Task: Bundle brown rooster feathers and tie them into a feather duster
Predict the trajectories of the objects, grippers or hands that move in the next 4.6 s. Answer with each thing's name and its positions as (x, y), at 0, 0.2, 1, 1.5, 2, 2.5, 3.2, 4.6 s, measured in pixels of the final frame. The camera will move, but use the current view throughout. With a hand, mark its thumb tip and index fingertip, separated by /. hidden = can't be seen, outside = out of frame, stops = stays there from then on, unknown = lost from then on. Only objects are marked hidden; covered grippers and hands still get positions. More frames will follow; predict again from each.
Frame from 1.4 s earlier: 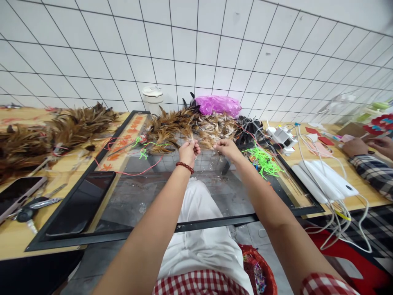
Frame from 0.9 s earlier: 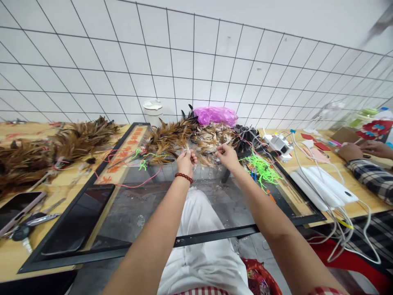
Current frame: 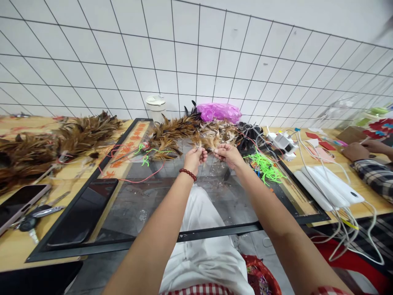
small bundle of brown feathers: (198, 143) (202, 146) (200, 145) (200, 144) (205, 147) (202, 144) stops
single brown feather: (211, 145) (209, 148) (206, 152) (210, 147) hidden hidden hidden hidden
right hand: (214, 152)/(217, 148) (211, 155)/(213, 153) (207, 154)/(211, 157) (211, 149)/(213, 152) (210, 153)/(208, 155) (205, 157)/(206, 157) (213, 150)/(218, 154) (216, 147)/(219, 150)

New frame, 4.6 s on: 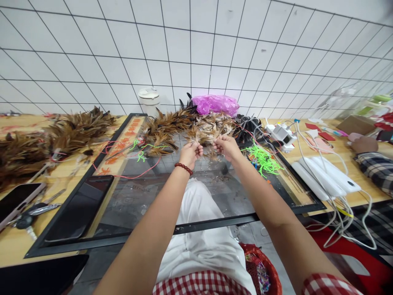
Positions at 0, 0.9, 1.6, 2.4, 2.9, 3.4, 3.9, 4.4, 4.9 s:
small bundle of brown feathers: (195, 138) (205, 140) (196, 135) (176, 134) (173, 134) (192, 139) (195, 140) (199, 142) (198, 142)
single brown feather: hidden hidden hidden (194, 150) (195, 153) (200, 142) hidden hidden hidden
left hand: (200, 142)/(200, 145) (211, 147)/(208, 151) (202, 142)/(203, 144) (183, 138)/(185, 141) (180, 138)/(181, 141) (195, 145)/(196, 147) (200, 146)/(200, 149) (206, 151)/(207, 154) (205, 150)/(203, 153)
right hand: (211, 141)/(215, 143) (208, 148)/(208, 149) (208, 142)/(209, 143) (201, 161)/(193, 160) (201, 161)/(201, 162) (203, 144)/(203, 147) (202, 149)/(197, 148) (201, 146)/(204, 152) (200, 154)/(200, 149)

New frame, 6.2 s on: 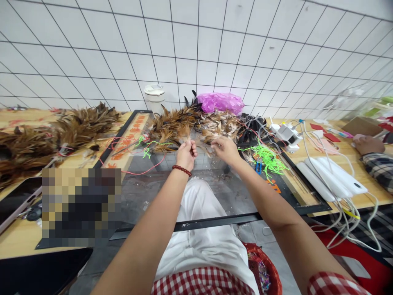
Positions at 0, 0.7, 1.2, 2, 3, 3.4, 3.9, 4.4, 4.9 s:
small bundle of brown feathers: (185, 134) (191, 134) (200, 137) (183, 137) (202, 138) (209, 140) (208, 138) (199, 140) (214, 145)
left hand: (192, 139)/(194, 143) (197, 140)/(199, 145) (205, 144)/(205, 148) (189, 140)/(192, 143) (208, 148)/(207, 150) (213, 152)/(213, 154) (209, 148)/(210, 151) (203, 146)/(204, 148) (212, 156)/(211, 161)
right hand: (211, 147)/(210, 144) (206, 143)/(209, 148) (206, 148)/(203, 148) (212, 151)/(211, 152) (207, 143)/(209, 147) (210, 147)/(211, 151) (207, 145)/(208, 146) (204, 149)/(204, 140) (208, 151)/(212, 152)

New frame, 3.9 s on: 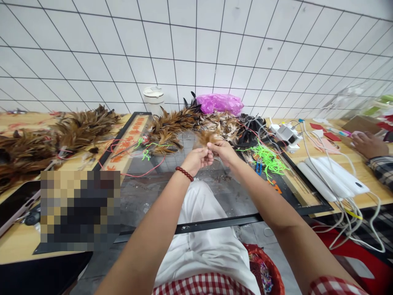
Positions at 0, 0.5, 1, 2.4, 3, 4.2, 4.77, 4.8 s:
small bundle of brown feathers: (207, 139) (198, 141) (213, 146) (205, 150) (205, 152) (207, 159) (190, 155) (190, 155)
left hand: (209, 149)/(210, 152) (202, 147)/(203, 149) (211, 157)/(211, 162) (211, 144)/(211, 150) (212, 144)/(211, 150) (214, 147)/(212, 153) (189, 138)/(191, 144) (189, 138)/(191, 144)
right hand: (206, 146)/(208, 148) (203, 151)/(204, 142) (207, 153)/(211, 153) (212, 144)/(204, 139) (211, 147)/(204, 140) (210, 142)/(210, 145) (222, 141)/(220, 141) (221, 142)/(219, 142)

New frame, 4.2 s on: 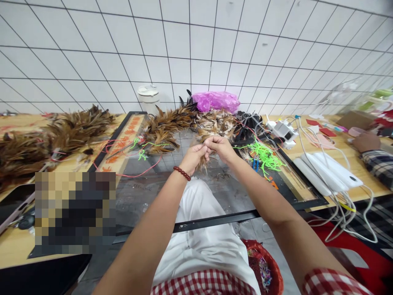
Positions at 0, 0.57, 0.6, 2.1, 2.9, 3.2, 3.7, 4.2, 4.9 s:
small bundle of brown feathers: (203, 157) (187, 154) (186, 154) (194, 154) (199, 155) (198, 155) (198, 156) (200, 157) (202, 157)
left hand: (210, 146)/(209, 151) (186, 137)/(187, 143) (186, 137)/(187, 143) (195, 140)/(194, 146) (201, 141)/(199, 148) (199, 141)/(198, 148) (202, 143)/(202, 148) (205, 145)/(204, 150) (208, 146)/(206, 152)
right hand: (206, 140)/(206, 144) (218, 139)/(216, 139) (218, 140)/(215, 141) (200, 149)/(200, 149) (204, 141)/(205, 146) (205, 138)/(203, 142) (205, 146)/(206, 149) (206, 140)/(206, 140) (204, 142)/(204, 146)

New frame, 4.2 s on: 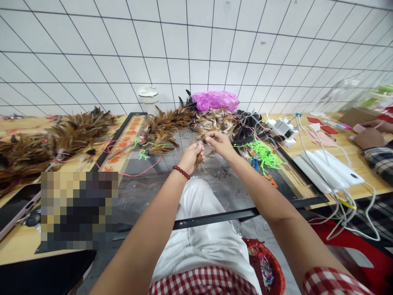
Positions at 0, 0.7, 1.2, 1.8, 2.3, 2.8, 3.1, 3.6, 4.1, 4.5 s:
small bundle of brown feathers: (199, 157) (201, 156) (192, 155) (189, 156) (191, 153) (193, 154) stops
left hand: (204, 144)/(203, 149) (207, 145)/(205, 151) (193, 140)/(192, 146) (190, 140)/(190, 146) (190, 139)/(190, 145) (193, 140)/(193, 146) (194, 139)/(194, 143) (200, 142)/(200, 147) (203, 143)/(203, 147) (198, 140)/(197, 147)
right hand: (205, 139)/(205, 140) (203, 141)/(203, 145) (212, 147)/(209, 149) (206, 152)/(206, 152) (203, 145)/(203, 147) (204, 145)/(203, 148) (197, 145)/(199, 149) (200, 140)/(202, 144) (202, 143)/(203, 144) (208, 148)/(208, 147)

